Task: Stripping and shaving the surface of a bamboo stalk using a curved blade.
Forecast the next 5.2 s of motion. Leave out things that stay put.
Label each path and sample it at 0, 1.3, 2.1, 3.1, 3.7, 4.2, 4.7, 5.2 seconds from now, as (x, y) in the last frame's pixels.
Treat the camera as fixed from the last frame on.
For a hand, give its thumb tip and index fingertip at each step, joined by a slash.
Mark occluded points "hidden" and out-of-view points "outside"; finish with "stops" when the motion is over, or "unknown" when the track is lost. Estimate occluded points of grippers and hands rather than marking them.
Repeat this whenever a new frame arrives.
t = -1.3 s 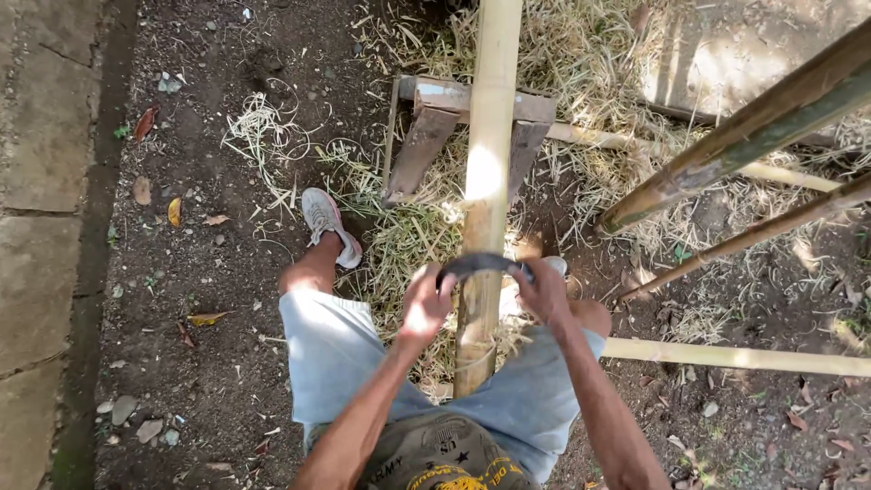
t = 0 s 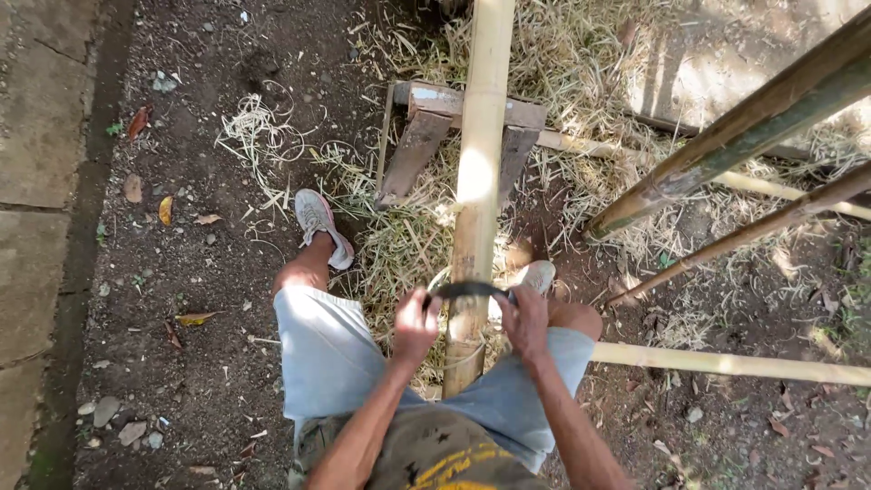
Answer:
curved two-handled blade: (470, 289) (481, 174) (476, 221) (472, 267) (480, 185) (475, 248) (471, 324) (479, 236)
left hand: (434, 300)/(433, 296) (453, 184)/(445, 190) (444, 233)/(440, 237) (445, 281)/(444, 281) (451, 197)/(442, 200) (446, 256)/(444, 262) (439, 339)/(429, 329) (449, 249)/(448, 249)
right hand: (498, 300)/(510, 293) (512, 183)/(521, 196) (503, 228)/(512, 230) (502, 276)/(515, 277) (512, 193)/(524, 189) (503, 258)/(514, 257) (500, 337)/(513, 328) (509, 247)/(519, 244)

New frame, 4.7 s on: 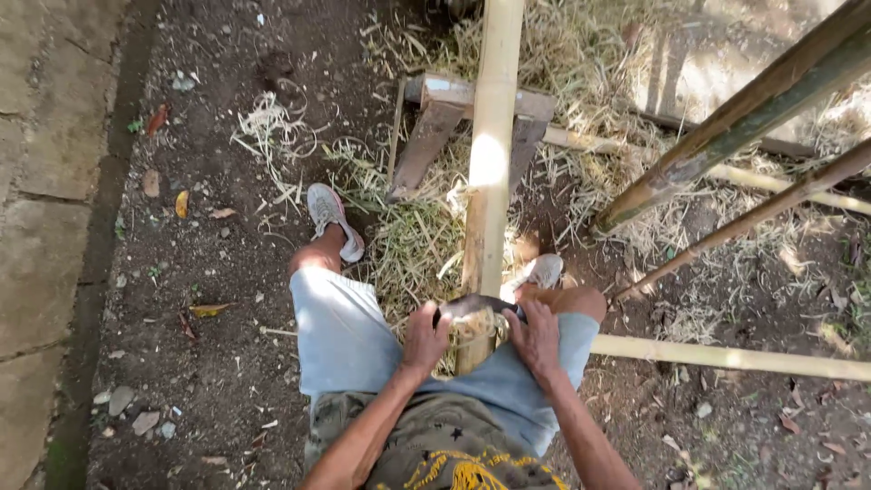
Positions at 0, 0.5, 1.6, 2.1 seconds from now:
curved two-handled blade: (476, 302) (484, 216) (478, 194) (468, 293)
left hand: (446, 317)/(435, 308) (454, 227)/(453, 229) (450, 203)/(448, 205) (442, 302)/(433, 300)
right hand: (506, 314)/(518, 305) (513, 226)/(523, 224) (509, 205)/(521, 208) (501, 305)/(513, 299)

